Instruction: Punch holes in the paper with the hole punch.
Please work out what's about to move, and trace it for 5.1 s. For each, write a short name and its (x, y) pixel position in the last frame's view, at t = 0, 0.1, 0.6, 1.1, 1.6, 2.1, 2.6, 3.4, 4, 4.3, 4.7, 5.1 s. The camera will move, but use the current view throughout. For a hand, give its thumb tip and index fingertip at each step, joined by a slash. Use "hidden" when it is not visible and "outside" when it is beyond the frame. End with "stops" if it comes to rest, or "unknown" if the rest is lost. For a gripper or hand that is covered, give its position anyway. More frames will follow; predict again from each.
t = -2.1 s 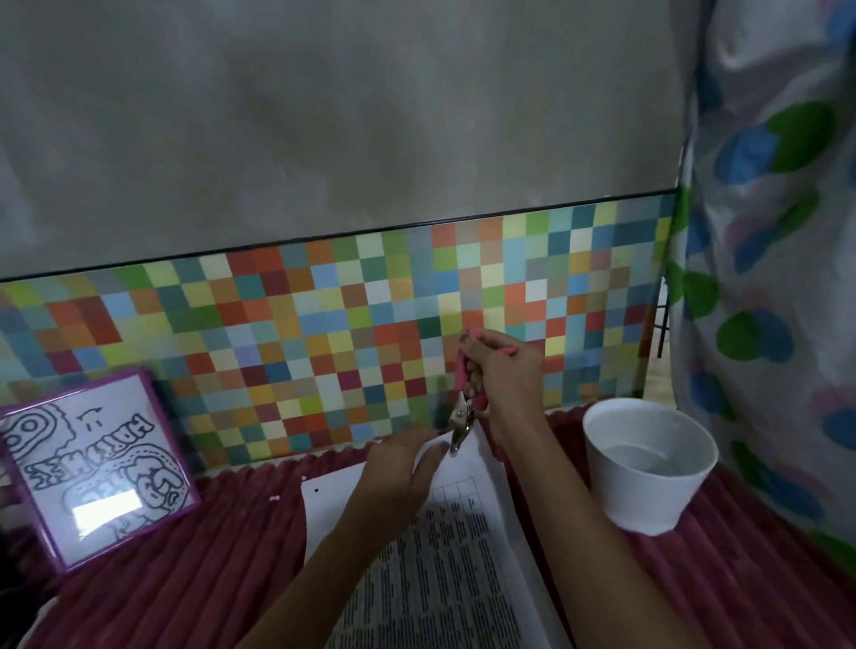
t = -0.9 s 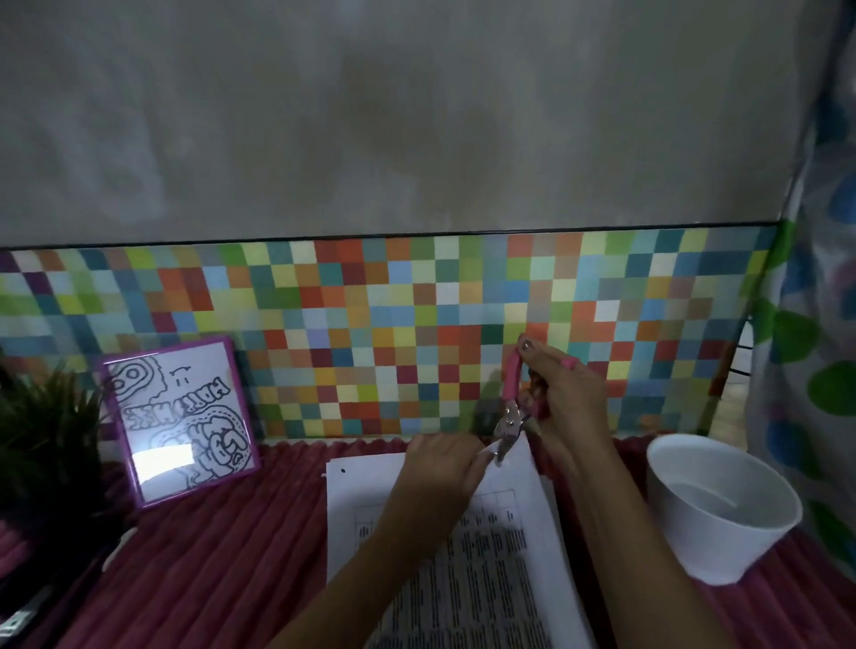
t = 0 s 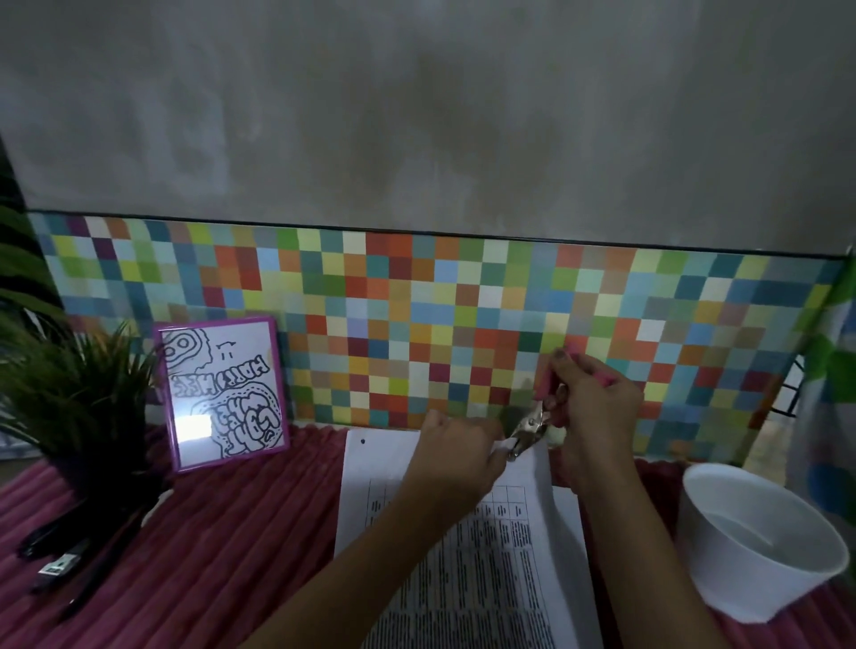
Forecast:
pink-handled metal hole punch: (542, 411) (545, 407) (529, 415) (527, 407) (514, 419) (515, 420) (550, 489) (408, 503) hidden hidden hidden (455, 471)
printed white paper sheets: (461, 555) (457, 557) (461, 564) (459, 570) (461, 586) (458, 613) (456, 586) (181, 632) (178, 643) (185, 642) (180, 600) (180, 600)
printed white paper sheets: (575, 549) (575, 549) (575, 549) (575, 549) (575, 549) (575, 549) (575, 549) (575, 549) (575, 549) (575, 549) (575, 549) (479, 576)
left hand: (512, 430)/(502, 434) (509, 429)/(496, 435) (509, 446)/(495, 458) (485, 472)/(478, 479) (481, 462)/(478, 462) (465, 461)/(461, 471) (462, 430)/(464, 446) (179, 532)/(200, 514) (161, 551)/(138, 556) (159, 538)/(145, 549) (341, 483)/(350, 491) (400, 493)/(407, 479)
right hand: (556, 354)/(560, 345) (563, 358)/(559, 357) (531, 357)/(532, 346) (548, 359)/(531, 337) (519, 353)/(510, 359) (520, 344)/(515, 359) (509, 462)/(497, 437) (373, 477)/(376, 466) (339, 524)/(354, 513) (374, 461)/(393, 455) (471, 460)/(461, 458) (444, 476)/(451, 480)

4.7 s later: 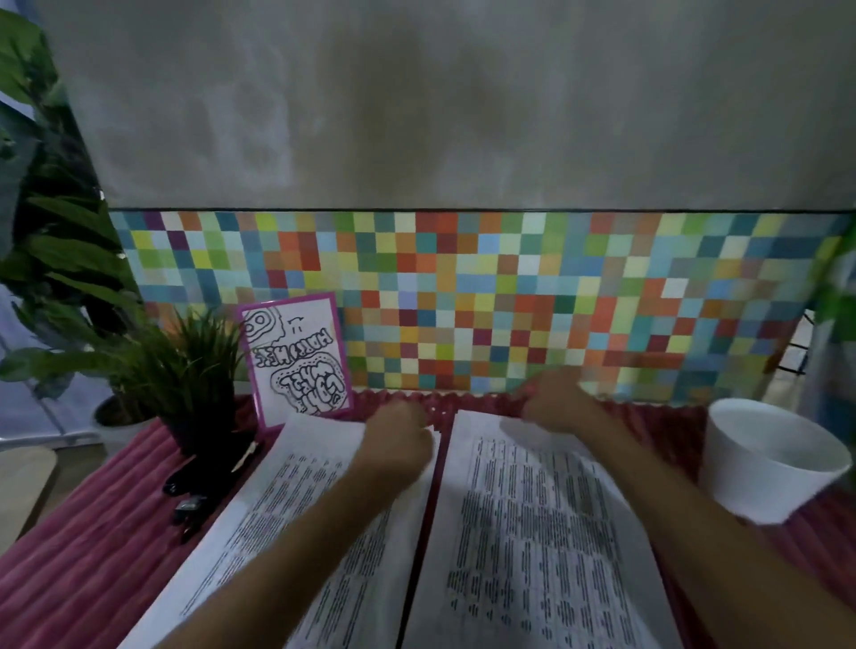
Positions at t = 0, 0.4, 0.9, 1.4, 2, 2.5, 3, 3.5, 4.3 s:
pink-handled metal hole punch: hidden (504, 420) (545, 445) (519, 404) (502, 395) (498, 377) (503, 355) (503, 359) (508, 368)
printed white paper sheets: (535, 533) (532, 505) (522, 526) (527, 531) (527, 509) (540, 519) (534, 512) (528, 520) (526, 526)
left hand: (415, 429)/(422, 436) (460, 439)/(464, 428) (456, 436)/(459, 438) (477, 421)/(467, 409) (465, 407)/(475, 403) (471, 407)/(479, 428) (474, 409)/(468, 440) stops
right hand: (522, 407)/(511, 407) (495, 424)/(501, 429) (494, 420)/(491, 410) (499, 413)/(499, 420) (476, 397)/(485, 390) (487, 391)/(492, 402) (517, 308)/(516, 295) (520, 302)/(507, 302) (535, 300)/(517, 322)

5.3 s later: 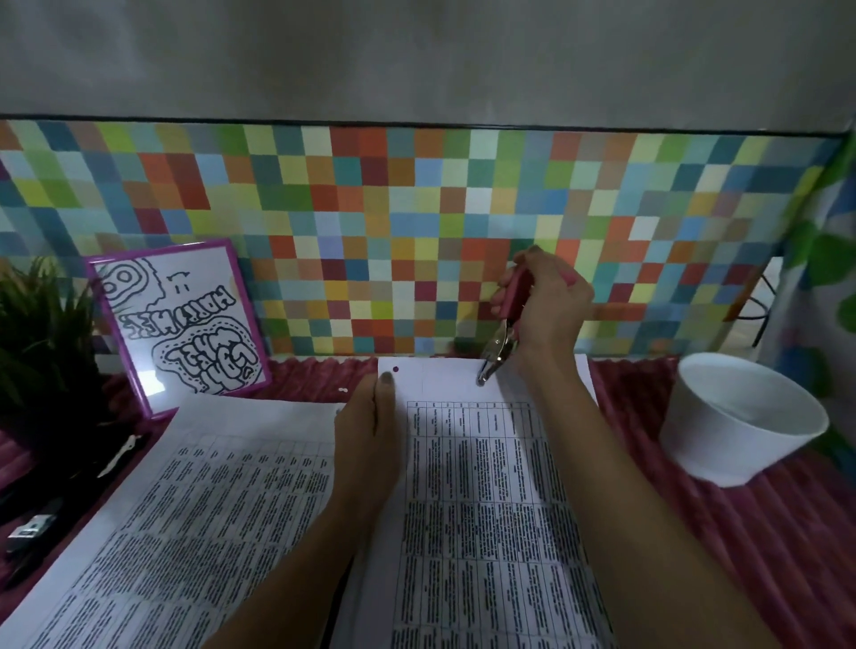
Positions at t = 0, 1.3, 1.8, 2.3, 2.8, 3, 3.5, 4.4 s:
pink-handled metal hole punch: (507, 327) (511, 339) (519, 332) (540, 334) (560, 345) (580, 343) (579, 346) (556, 341)
printed white paper sheets: (481, 508) (495, 526) (485, 521) (478, 513) (495, 529) (495, 528) (491, 526) (503, 533)
left hand: (383, 375)/(390, 413) (427, 392)/(411, 421) (421, 393)/(421, 409) (408, 389)/(411, 379) (411, 385)/(415, 375) (411, 385)/(415, 379) (410, 386)/(415, 378) (426, 381)/(430, 384)
right hand: (526, 256)/(510, 264) (513, 295)/(509, 269) (511, 282)/(511, 249) (546, 283)/(548, 265) (569, 278)/(561, 276) (591, 274)/(580, 277) (598, 277)/(591, 290) (532, 271)/(527, 278)

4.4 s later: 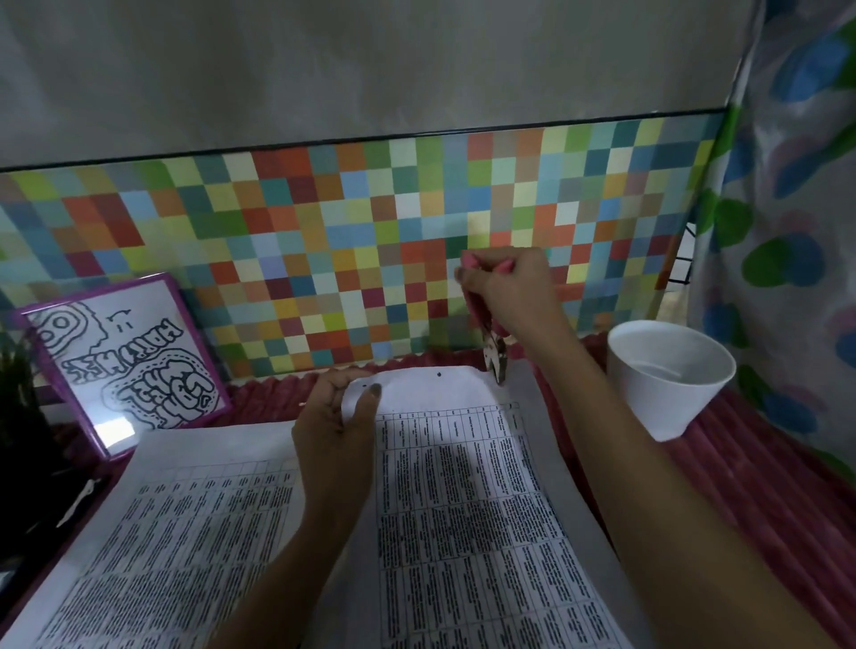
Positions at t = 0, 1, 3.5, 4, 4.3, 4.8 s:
pink-handled metal hole punch: (490, 329) (492, 306) (364, 430) (334, 386) (317, 361) (415, 392)
printed white paper sheets: (457, 515) (444, 488) (225, 560) (214, 571) (210, 569) (173, 571)
printed white paper sheets: hidden hidden (452, 509) (452, 509) (452, 509) (446, 485)
left hand: (372, 384)/(374, 386) (472, 358)/(469, 354) outside/(18, 646) outside (59, 598)/(53, 570) (378, 418)/(359, 410)
right hand: (458, 267)/(455, 274) (484, 240)/(477, 238) (314, 422)/(310, 413) (305, 422)/(306, 428) (323, 376)/(330, 375) (402, 428)/(427, 421)

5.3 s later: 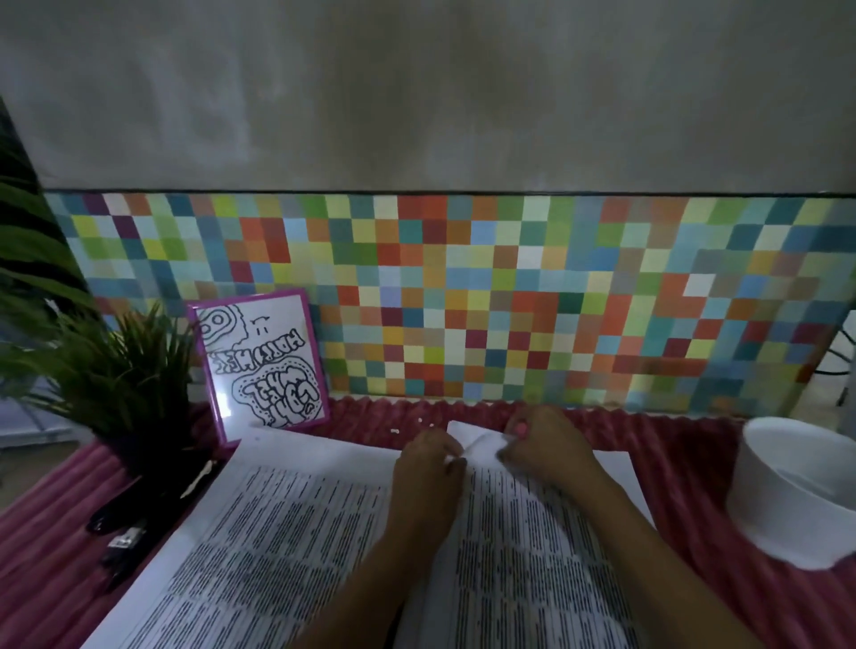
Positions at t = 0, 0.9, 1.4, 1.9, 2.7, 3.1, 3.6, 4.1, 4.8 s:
pink-handled metal hole punch: (522, 431) (514, 427) (507, 429) (510, 430) (555, 449) (507, 377) (494, 378) (500, 384) (533, 396)
printed white paper sheets: (532, 551) (530, 564) (538, 564) (529, 559) (530, 567) (530, 556) (524, 565) stops
left hand: (452, 452)/(458, 458) (463, 445)/(458, 444) (436, 439)/(450, 430) (459, 436)/(450, 456) (453, 428)/(469, 435) (457, 426)/(475, 443) (457, 426)/(471, 446) (458, 424)/(470, 430) (450, 419)/(457, 434)
right hand: (502, 453)/(509, 444) (494, 437)/(516, 453) (500, 445)/(512, 453) (492, 452)/(506, 453) (503, 376)/(501, 360) (539, 317)/(527, 316) (516, 308)/(499, 318) (535, 305)/(514, 331) (543, 331)/(534, 324)

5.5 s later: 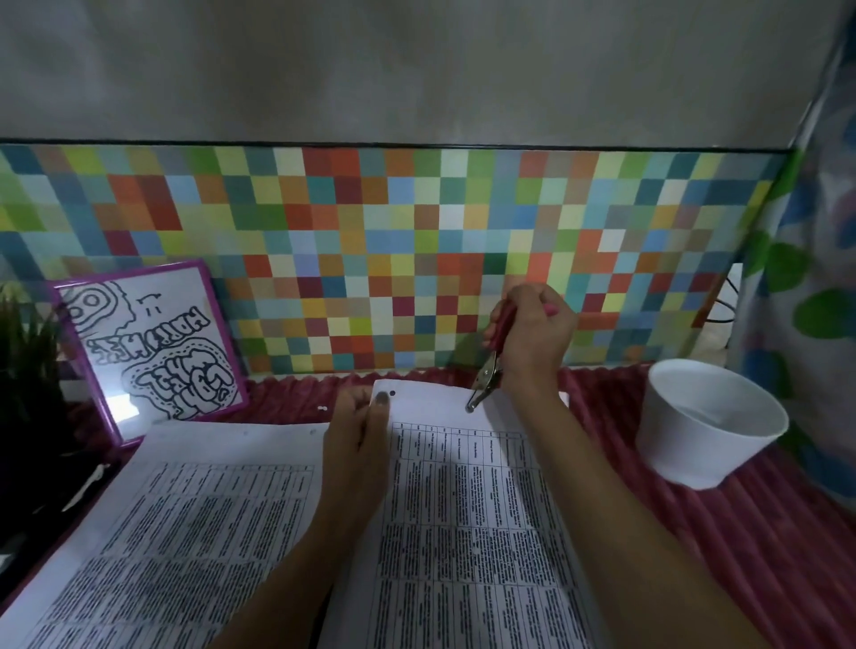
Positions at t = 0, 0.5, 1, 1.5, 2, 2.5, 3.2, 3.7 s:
pink-handled metal hole punch: (492, 357) (486, 355) (511, 360) (529, 363) (544, 362) (550, 361) (535, 367) (554, 344)
printed white paper sheets: (461, 535) (457, 536) (484, 535) (471, 534) (473, 537) (477, 539) (475, 538) (480, 523)
left hand: (381, 395)/(386, 411) (468, 394)/(468, 381) (486, 392)/(480, 410) (465, 404)/(460, 419) (455, 410)/(453, 432) (538, 396)/(526, 401) (522, 400)/(517, 410) (511, 365)/(505, 377)
right hand: (514, 294)/(501, 299) (507, 285)/(494, 303) (524, 289)/(514, 280) (537, 296)/(528, 283) (562, 289)/(544, 288) (567, 288)/(551, 301) (544, 300)/(538, 284) (512, 382)/(508, 373)

